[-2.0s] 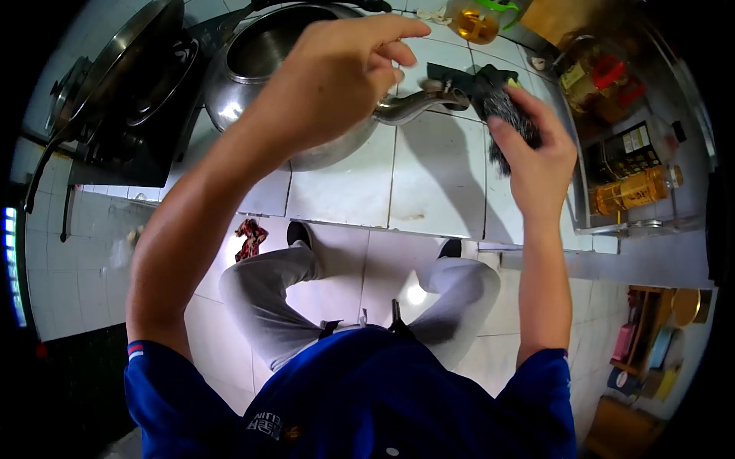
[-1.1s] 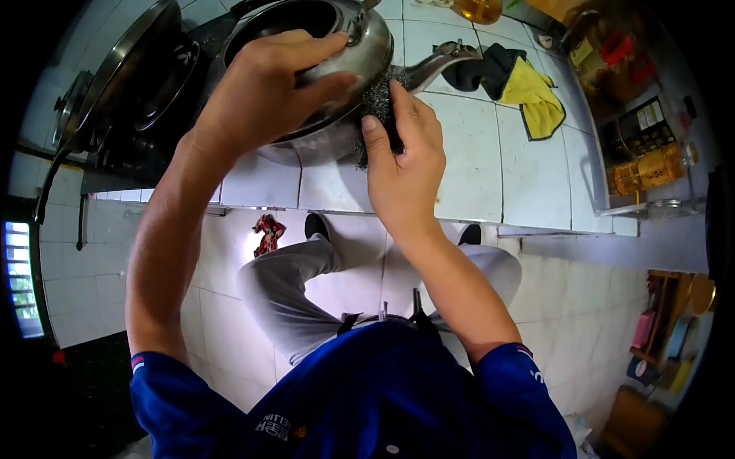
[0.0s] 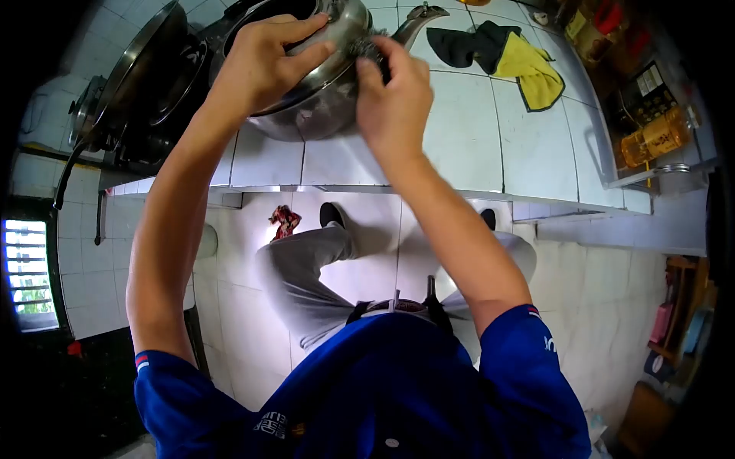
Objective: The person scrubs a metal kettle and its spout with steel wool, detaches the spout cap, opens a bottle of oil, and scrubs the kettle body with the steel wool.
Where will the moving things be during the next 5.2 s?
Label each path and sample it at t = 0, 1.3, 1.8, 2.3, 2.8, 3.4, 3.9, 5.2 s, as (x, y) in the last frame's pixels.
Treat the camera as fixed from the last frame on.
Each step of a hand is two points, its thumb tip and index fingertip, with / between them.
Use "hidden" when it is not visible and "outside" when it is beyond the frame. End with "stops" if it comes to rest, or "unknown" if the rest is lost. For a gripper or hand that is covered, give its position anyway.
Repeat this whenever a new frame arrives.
stainless steel kettle: (301, 63) (273, 96) (271, 81) (299, 61) (316, 63) (322, 74) (313, 62) (302, 71)
steel wool scrubber: (370, 53) (456, 83) (456, 83) (456, 83) (456, 83) (456, 83) (487, 93) (392, 116)
left hand: (324, 50)/(321, 21) (315, 39)/(307, 42) (321, 40)/(314, 30) (330, 41)/(318, 14) (331, 53)/(328, 25) (327, 76)/(323, 27) (318, 99)/(332, 32) (311, 96)/(319, 35)
right hand: (365, 68)/(375, 45) (365, 165)/(360, 130) (366, 170)/(370, 124) (380, 39)/(380, 50) (384, 54)/(397, 58) (468, 97)/(456, 58) (490, 87)/(465, 55) (414, 97)/(373, 83)

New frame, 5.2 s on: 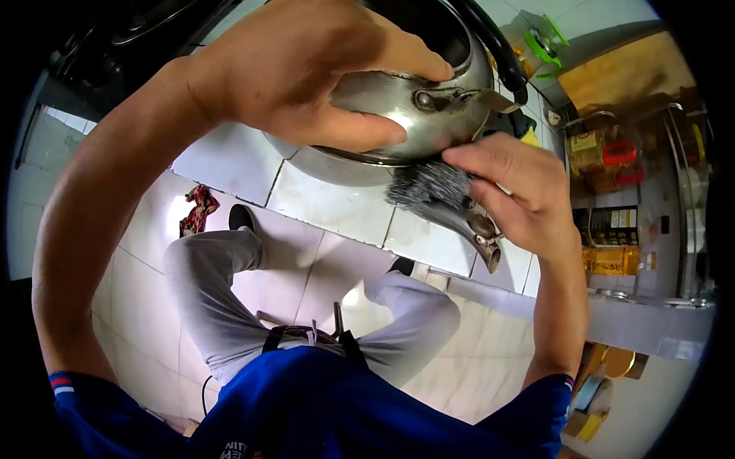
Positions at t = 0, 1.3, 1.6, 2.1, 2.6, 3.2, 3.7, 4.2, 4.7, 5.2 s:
steel wool scrubber: (431, 189) (423, 225) (423, 225) (423, 225) (405, 234) (557, 297) (544, 277) (559, 340) (507, 305) (519, 274)
left hand: (385, 138)/(434, 61) (374, 116)/(430, 57) (383, 126)/(444, 62) (378, 125)/(440, 65) (378, 118)/(412, 56) (463, 284)/(482, 223) (508, 204)/(492, 216) (504, 227)/(508, 197) (476, 211)/(480, 134) (481, 208)/(483, 153)
right hand: (472, 189)/(450, 158) (564, 228)/(537, 224) (482, 174)/(494, 139) (448, 236)/(462, 174) (409, 234)/(428, 213) (545, 271)/(579, 273) (534, 256)/(556, 245) (551, 276)/(598, 266) (487, 238)/(513, 189) (447, 212)/(458, 178)

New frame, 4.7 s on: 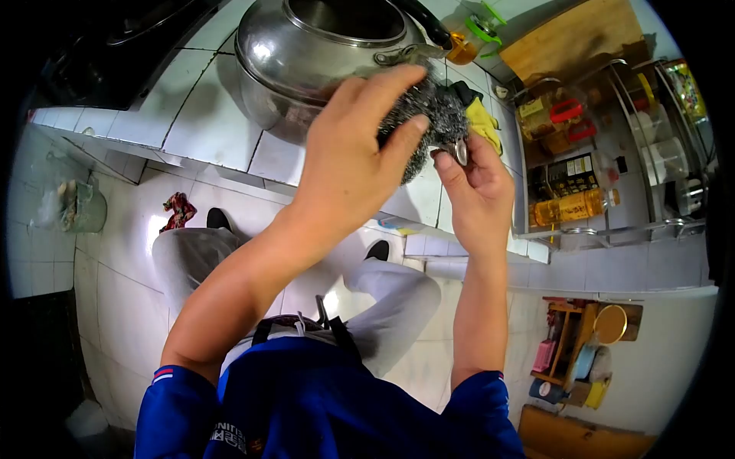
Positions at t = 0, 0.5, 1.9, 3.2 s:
stainless steel kettle: (331, 63) (332, 59) (321, 55) (339, 78)
steel wool scrubber: (425, 120) (441, 126) (456, 149) (428, 153)
left hand: (415, 125)/(406, 69) (421, 128)/(416, 90) (435, 120)/(439, 106) (348, 64)/(357, 27)
right hand: (433, 158)/(450, 122) (401, 155)/(408, 128) (366, 136)/(384, 113) (401, 136)/(444, 111)

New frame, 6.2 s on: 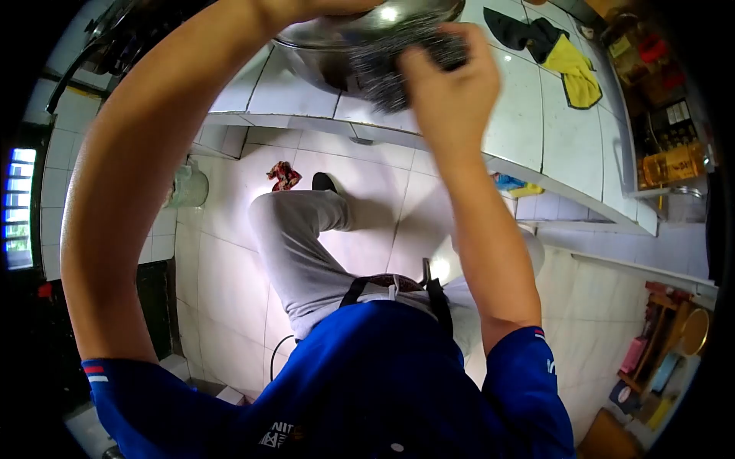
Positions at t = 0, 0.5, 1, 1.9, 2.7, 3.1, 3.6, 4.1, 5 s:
stainless steel kettle: hidden hidden hidden (345, 20) (352, 12) (358, 4) (366, 1) (365, 2) outside
steel wool scrubber: hidden hidden hidden (385, 55) (402, 57) (420, 67) (432, 43) (438, 40) (429, 40)

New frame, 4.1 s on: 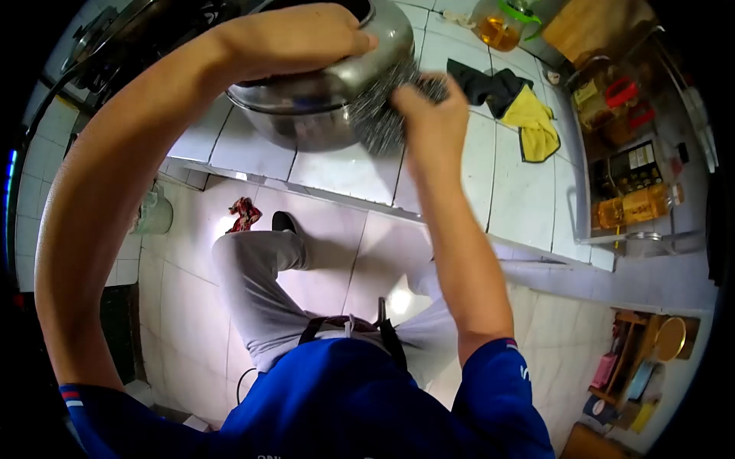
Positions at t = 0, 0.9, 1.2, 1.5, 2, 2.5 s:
steel wool scrubber: (390, 110) (381, 111) (401, 91) (393, 39) (407, 41) (408, 81)
left hand: (375, 41)/(343, 60) (372, 36)/(338, 67) (377, 35)/(346, 63) outside/(355, 49) outside/(361, 51) outside/(359, 47)
right hand: (398, 85)/(406, 78) (394, 84)/(402, 78) (399, 77)/(414, 61) (385, 31)/(399, 14) (393, 40)/(412, 36) (399, 75)/(412, 67)

